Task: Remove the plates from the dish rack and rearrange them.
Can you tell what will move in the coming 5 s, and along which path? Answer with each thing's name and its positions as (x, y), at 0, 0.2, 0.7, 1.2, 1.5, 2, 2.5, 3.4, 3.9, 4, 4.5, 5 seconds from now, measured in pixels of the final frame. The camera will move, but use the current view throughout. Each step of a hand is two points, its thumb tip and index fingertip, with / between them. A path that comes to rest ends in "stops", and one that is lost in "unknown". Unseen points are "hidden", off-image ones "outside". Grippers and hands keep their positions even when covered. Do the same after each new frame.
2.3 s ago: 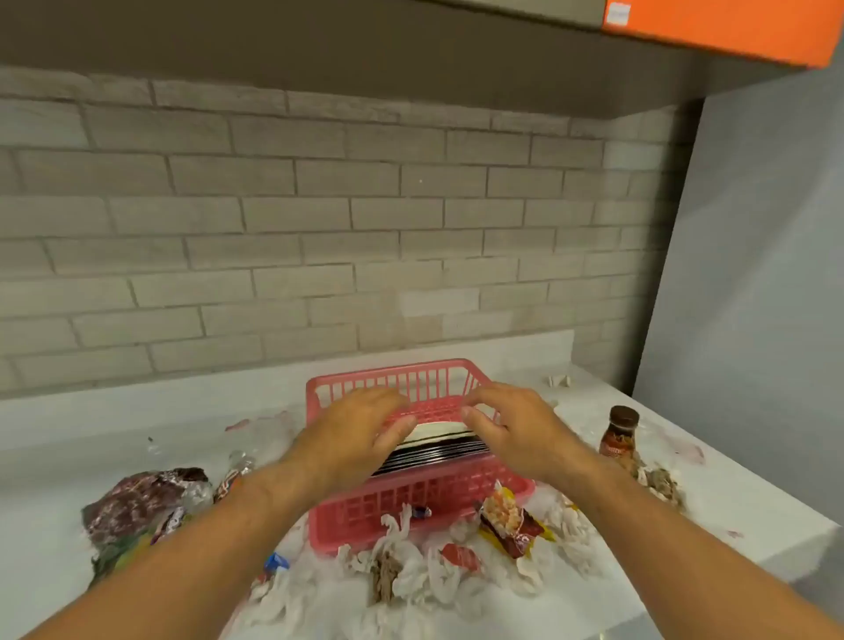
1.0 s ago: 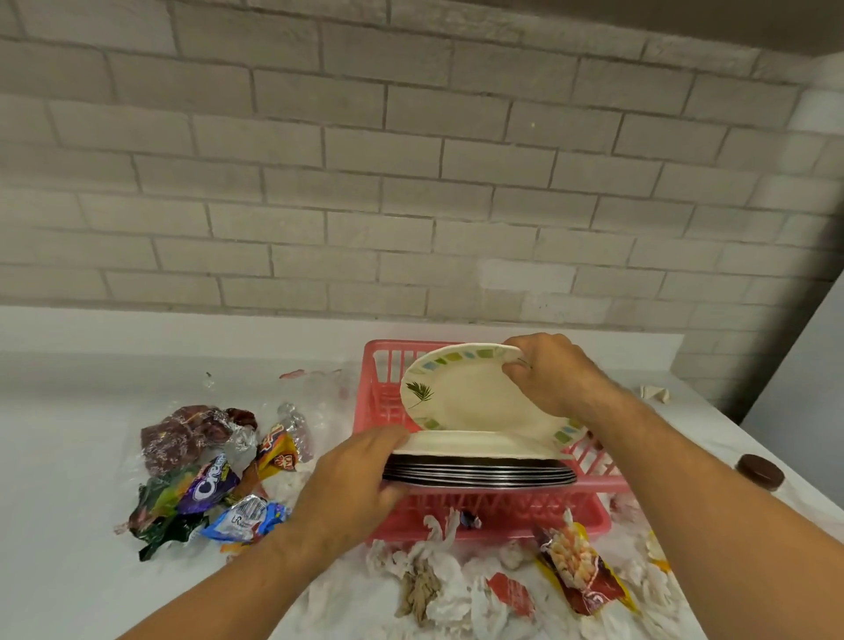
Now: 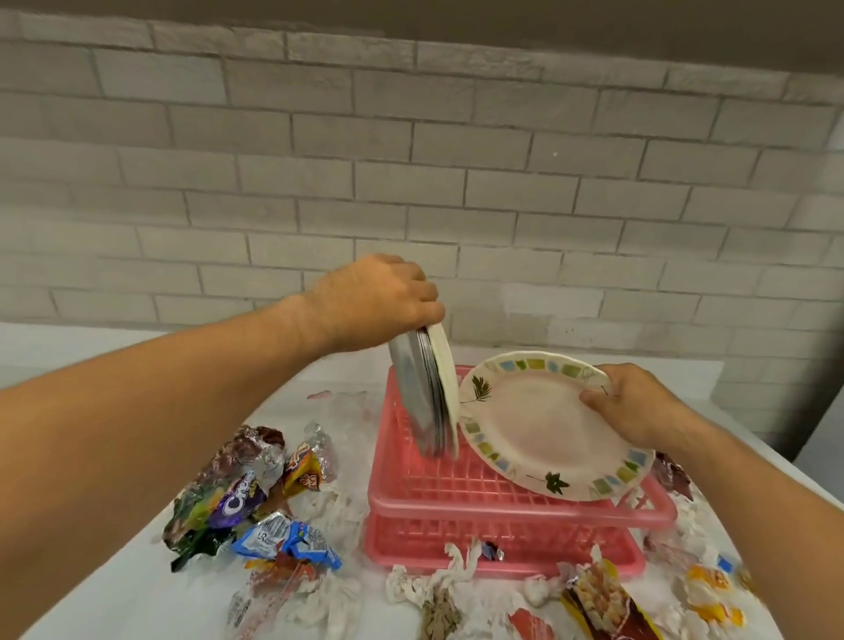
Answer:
white plate with leaf pattern: (554, 425) (551, 425) (564, 428) (609, 399) (603, 420) (594, 407) stops
cream plate with leaf pattern: (446, 385) (432, 420) (447, 422) (453, 420) (454, 422) (450, 426) (443, 393) (553, 403) (551, 419) (546, 421) (536, 382) (536, 382)
steel plate: (437, 389) (417, 424) (434, 426) (436, 435) (436, 436) (438, 438) (437, 440) (432, 440) (432, 436) (431, 437) (430, 430) (438, 392)
steel plate: (433, 391) (415, 426) (429, 426) (430, 436) (430, 436) (433, 439) (432, 441) (429, 442) (430, 438) (429, 438) (431, 433) (429, 431)
steel plate: (429, 392) (412, 426) (426, 427) (426, 437) (427, 437) (431, 440) (429, 441) (425, 443) (428, 439) (427, 439) (428, 433) (426, 432)
steel plate: (425, 393) (410, 426) (422, 427) (423, 436) (423, 437) (427, 440) (426, 442) (423, 443) (424, 438) stops
steel plate: (421, 395) (407, 426) (419, 426) (419, 436) (420, 436) (424, 441) (422, 441) (419, 444) (422, 440) stops
steel plate: (413, 395) (402, 426) (412, 426) (413, 435) (413, 436) (415, 440) (411, 440) (409, 443) (410, 440) stops
left hand: (418, 308)/(429, 311) (411, 348)/(431, 354) (419, 360)/(452, 347) (432, 341)/(435, 344) (437, 338)/(427, 322) (437, 340)/(435, 320) (438, 343)/(448, 323) (430, 346)/(432, 336) (431, 345)/(433, 329) (434, 347)/(433, 323) (430, 343)/(439, 346) (426, 347)/(431, 352)
right hand: (581, 390)/(573, 392) (580, 389)/(569, 391) (585, 392)/(573, 396) (630, 375)/(629, 357) (626, 406)/(633, 376) (606, 365)/(656, 317) (455, 396)/(454, 385) (598, 377)/(600, 350) (603, 428)/(614, 353) (603, 429)/(600, 344) (439, 397)/(437, 378) (455, 366)/(453, 367)

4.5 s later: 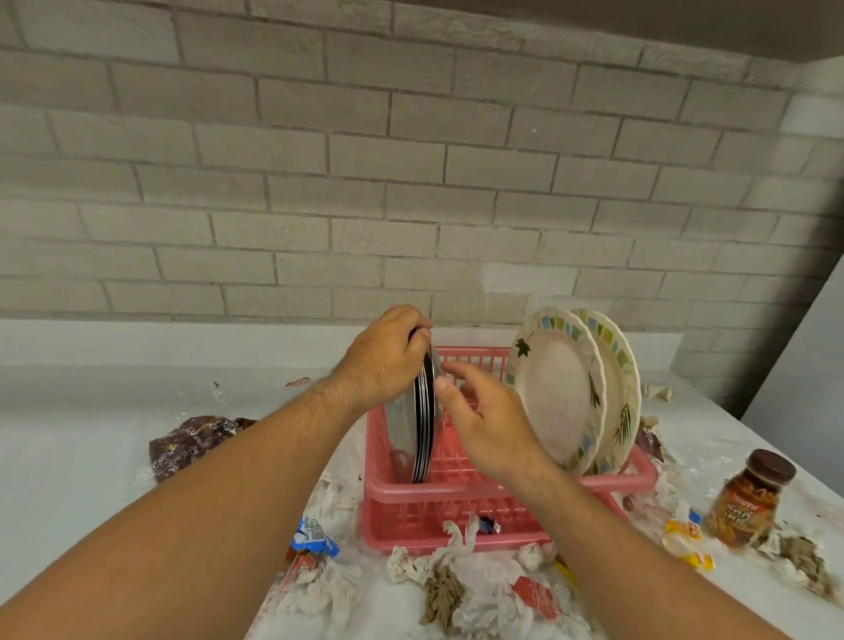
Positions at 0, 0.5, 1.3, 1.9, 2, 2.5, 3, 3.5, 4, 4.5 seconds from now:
steel plate: (433, 412) (437, 372) (521, 384) (520, 399) (519, 398) (520, 372) stops
steel plate: (429, 414) (424, 411) (430, 415) (431, 412) (430, 409) (432, 407) (429, 407) (431, 396) (441, 360) (482, 339)
left hand: (424, 324)/(431, 326) (419, 328)/(423, 333) (419, 328)/(425, 318) (421, 329)/(414, 306) (422, 330)/(415, 309) (421, 326)/(425, 319) (418, 327)/(419, 311) stops
right hand: (437, 378)/(433, 359) (449, 346)/(445, 347) (551, 362)/(536, 325) (553, 402)/(541, 361) (542, 395)/(538, 357) (444, 357)/(442, 352) (432, 372)/(423, 365) (443, 363)/(438, 357) (465, 316)/(465, 308) (520, 320)/(511, 245)

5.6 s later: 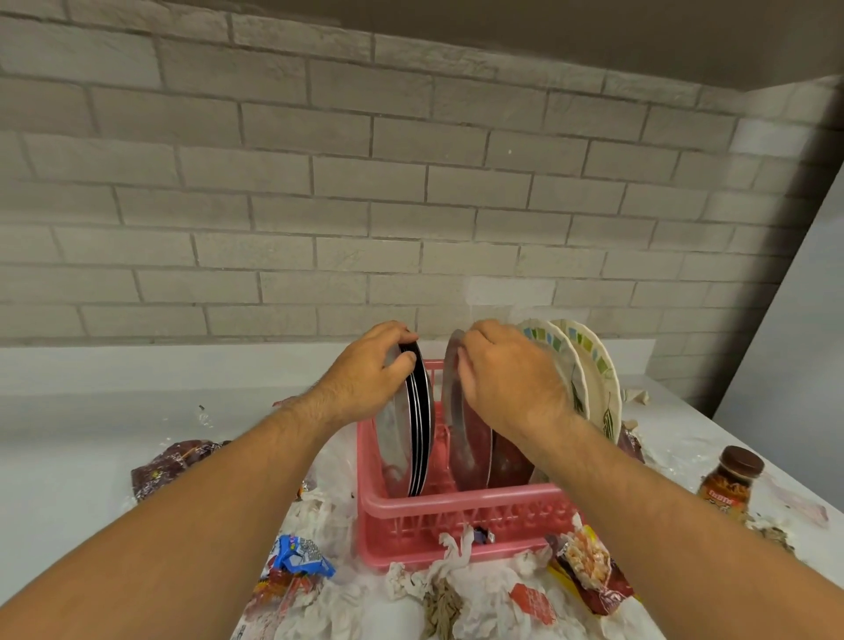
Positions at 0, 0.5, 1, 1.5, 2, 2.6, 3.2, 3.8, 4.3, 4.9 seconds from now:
steel plate: (467, 416) (467, 444) (467, 444) (467, 444) (467, 444) (467, 444) (467, 444) (467, 444) (474, 426) (460, 363)
steel plate: (425, 421) (420, 420) (422, 402) (410, 358) (421, 382) (427, 401) (431, 412) (437, 412) (438, 412) (424, 457)
steel plate: (418, 422) (416, 423) (412, 426) (393, 426) stops
steel plate: (413, 424) (413, 424) (411, 429) (391, 429) stops
left hand: (409, 351)/(417, 335) (409, 350)/(416, 328) (407, 352)/(410, 330) (386, 348)/(392, 328) (391, 351)/(388, 324) (395, 350)/(393, 325) (395, 351)/(394, 327) (396, 351)/(394, 328) (395, 350)/(394, 328) (388, 352)/(394, 333)
right hand: (463, 349)/(463, 344) (426, 367)/(423, 376) (436, 366)/(424, 323) (432, 329)/(419, 266) (446, 355)/(440, 284) (459, 375)/(451, 308) (458, 400)/(446, 326) (477, 386)/(471, 339) (452, 343)/(470, 352) (392, 381)/(386, 378)

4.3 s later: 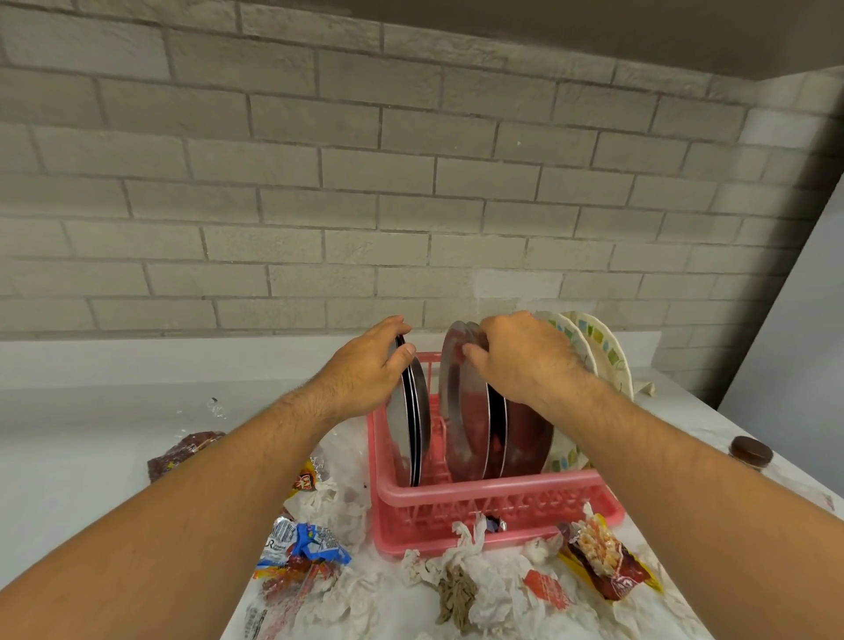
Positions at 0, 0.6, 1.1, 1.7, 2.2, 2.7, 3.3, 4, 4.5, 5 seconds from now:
steel plate: (467, 401) (481, 423) stops
steel plate: (419, 414) (418, 416) (418, 399) (429, 327) (436, 393) (447, 403) (461, 424) stops
steel plate: (413, 416) (410, 417) (404, 422) (405, 416) (407, 410) (407, 412) (410, 415) (424, 348) (426, 394) (438, 407)
steel plate: (401, 418) (397, 417) (394, 422) (393, 419) (394, 413) (394, 415) (394, 415) (397, 404) (383, 359) (405, 366)
left hand: (410, 343)/(407, 320) (403, 344)/(407, 325) (395, 343)/(402, 320) (392, 344)/(393, 316) (391, 345)/(394, 317) (391, 346)/(394, 328) (390, 345)/(404, 332) (380, 324)/(378, 302) (360, 276)/(363, 258) (383, 280)/(387, 262)
right hand: (467, 335)/(484, 344) (408, 373)/(402, 370) (429, 363)/(428, 343) (454, 294)/(436, 233) (445, 362)/(435, 303) (462, 352)/(461, 347) (400, 365)/(414, 377) (440, 319)/(428, 270) (438, 363)/(421, 312) (451, 344)/(450, 351)

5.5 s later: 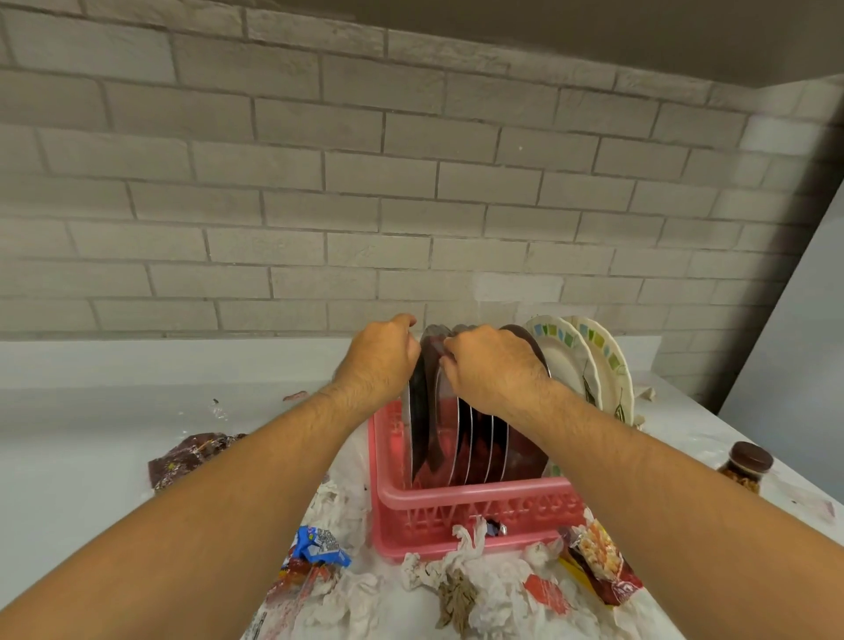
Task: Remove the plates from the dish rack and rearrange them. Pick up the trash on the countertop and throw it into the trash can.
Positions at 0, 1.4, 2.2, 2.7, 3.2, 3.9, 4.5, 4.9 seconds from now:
small crumpled paper scrap: (646, 393) (646, 393) (646, 393) (646, 393) (646, 393) (696, 391) (751, 389) (793, 409)
left hand: (407, 331)/(411, 311) (454, 406)/(460, 416) outside/(828, 462) (771, 391)/(749, 376) (702, 393)/(687, 383) (659, 394)/(644, 387) (699, 379)/(688, 377) (658, 412)/(640, 400)
right hand: (445, 352)/(454, 359) (527, 398)/(516, 387) outside outside/(842, 408) (734, 405)/(718, 391) (644, 397)/(638, 396) (731, 393)/(753, 393) (766, 403)/(766, 400)

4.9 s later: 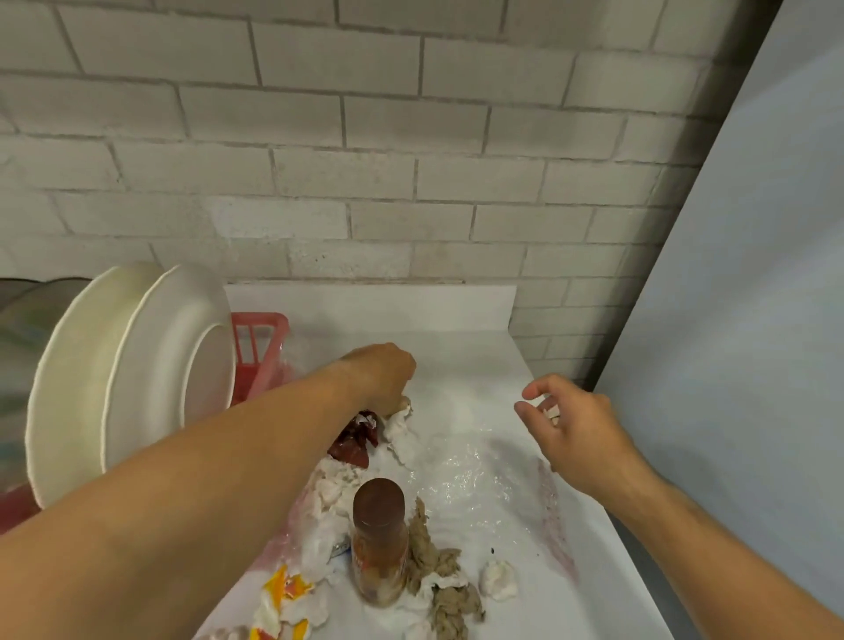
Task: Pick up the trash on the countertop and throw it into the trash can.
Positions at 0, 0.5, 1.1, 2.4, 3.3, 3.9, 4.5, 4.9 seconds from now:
small crumpled paper scrap: (550, 412) (551, 420) (523, 408) (537, 418) (480, 467) outside outside outside
crumpled beige paper scrap: (401, 405) (403, 410) (407, 346) hidden hidden hidden hidden hidden
crumpled white tissue: (402, 441) (402, 441) (402, 441) (413, 455) (345, 398) outside outside outside
left hand: (406, 398)/(404, 378) (380, 398)/(394, 411) (387, 342)/(409, 357) (406, 471)/(392, 436) (343, 403)/(378, 401) outside outside outside
right hand: (516, 399)/(520, 395) (511, 416)/(521, 415) (500, 397)/(484, 391) (503, 404)/(500, 413) (418, 429)/(440, 465) outside outside outside

